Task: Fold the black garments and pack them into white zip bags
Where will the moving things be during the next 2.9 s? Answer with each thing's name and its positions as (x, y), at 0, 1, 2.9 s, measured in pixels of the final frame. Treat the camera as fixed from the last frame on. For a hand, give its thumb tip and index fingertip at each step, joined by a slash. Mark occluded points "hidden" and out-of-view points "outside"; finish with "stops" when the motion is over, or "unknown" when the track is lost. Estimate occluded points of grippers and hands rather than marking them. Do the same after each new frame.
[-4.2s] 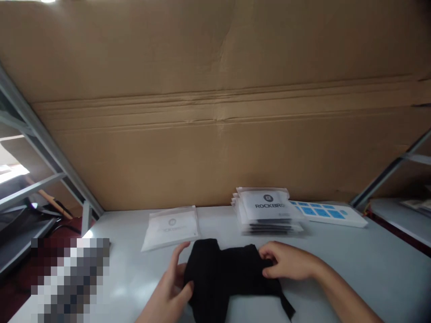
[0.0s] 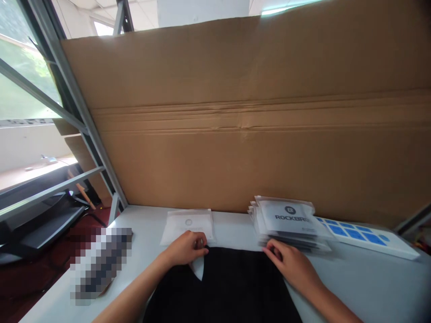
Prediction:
black garment: (226, 287) (229, 291) (233, 299)
left hand: (209, 252)/(205, 251) (206, 249)/(207, 249) (171, 286)/(172, 282)
right hand: (263, 248)/(268, 257) (270, 253)/(268, 256) (299, 298)/(292, 292)

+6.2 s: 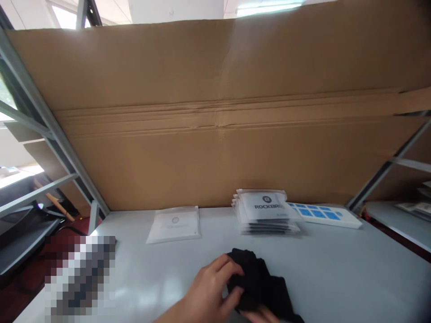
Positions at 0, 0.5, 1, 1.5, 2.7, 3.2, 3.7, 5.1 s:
black garment: (259, 285) (259, 286) (255, 284) (230, 279) (235, 267) hidden hidden (229, 267)
white Rockbros zip bag: (174, 224) (174, 224) (174, 224) (174, 224) (175, 223) (192, 254) (190, 273) (199, 285)
left hand: (231, 291)/(244, 280) outside/(269, 301) outside/(258, 293) (212, 319)/(243, 302) (192, 246)/(197, 237) (195, 290)/(188, 290) (197, 257)/(208, 258) (199, 242)/(202, 243)

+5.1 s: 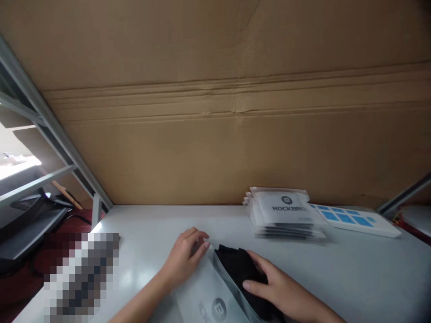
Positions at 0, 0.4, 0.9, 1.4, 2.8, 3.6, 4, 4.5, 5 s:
black garment: (244, 276) (246, 290) (241, 275) (246, 296) hidden hidden hidden hidden hidden
white Rockbros zip bag: (210, 298) (213, 305) (216, 305) (216, 307) (213, 303) (211, 303) (220, 306) (214, 310) (208, 318)
left hand: (209, 245)/(212, 245) (220, 252)/(218, 267) (217, 247)/(213, 259) (222, 254)/(217, 264) (209, 240)/(206, 250) (208, 238)/(206, 248) (196, 266)/(188, 269) (205, 282)/(218, 295) (229, 294)/(232, 301)
right hand: (242, 285)/(231, 252) (249, 312)/(226, 272) (239, 279)/(232, 263) (228, 317)/(216, 294) (266, 306)/(260, 310) outside (251, 292)/(242, 269) (232, 283)/(233, 260) (228, 308)/(222, 271)

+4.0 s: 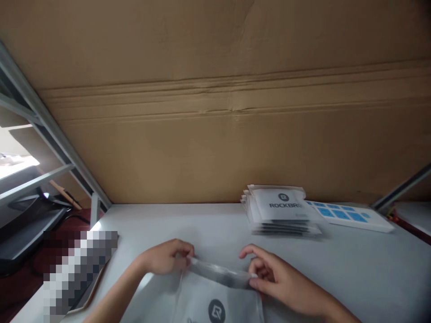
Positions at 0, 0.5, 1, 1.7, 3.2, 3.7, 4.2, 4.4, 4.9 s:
white Rockbros zip bag: (217, 301) (210, 304) (205, 311) (213, 300) (244, 242) (279, 198) (278, 201) (279, 202) (282, 202)
left hand: (193, 263)/(186, 266) (203, 278)/(215, 291) (226, 289)/(229, 296) (201, 280)/(204, 284) (201, 236)/(208, 248) (207, 259)/(209, 271) (205, 263)/(210, 271) (206, 261)/(211, 270) (201, 251)/(208, 256)
right hand: (247, 286)/(239, 265) (229, 279)/(231, 257) (225, 303)/(219, 268) (240, 259)/(245, 253) (268, 230)/(267, 220) (296, 206)/(301, 194) (277, 212)/(271, 200) (277, 212)/(271, 200) (251, 252)/(243, 258)

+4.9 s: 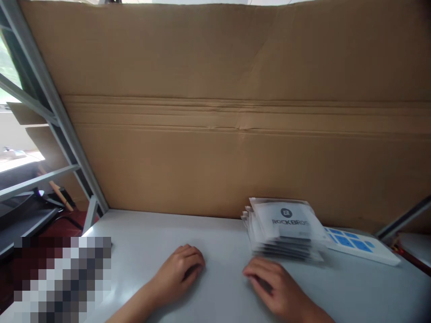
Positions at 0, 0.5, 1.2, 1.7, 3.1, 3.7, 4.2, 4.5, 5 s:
white Rockbros zip bag: (286, 220) (286, 220) (286, 220) (286, 220) (286, 220) (286, 220) (290, 224) (287, 223) (296, 217)
left hand: (199, 268)/(206, 274) (196, 268)/(206, 265) stops
right hand: (252, 274)/(243, 280) (243, 280)/(231, 270) (239, 286)/(229, 273) (239, 286)/(228, 273) (239, 286)/(228, 273) (241, 283)/(230, 275) (273, 243)/(272, 234) (280, 239)/(272, 223) (312, 236)/(297, 217)

